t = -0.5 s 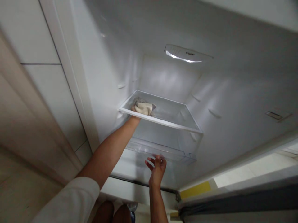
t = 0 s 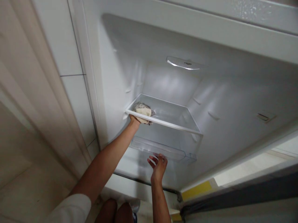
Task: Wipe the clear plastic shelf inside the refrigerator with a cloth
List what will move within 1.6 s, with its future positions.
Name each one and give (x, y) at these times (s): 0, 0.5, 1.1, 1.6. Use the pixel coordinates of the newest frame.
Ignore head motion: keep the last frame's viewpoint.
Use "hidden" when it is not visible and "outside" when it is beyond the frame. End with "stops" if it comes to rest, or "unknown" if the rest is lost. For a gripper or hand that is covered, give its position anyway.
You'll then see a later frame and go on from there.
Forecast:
beige patterned cloth: hidden (143, 130) (140, 125) (140, 117)

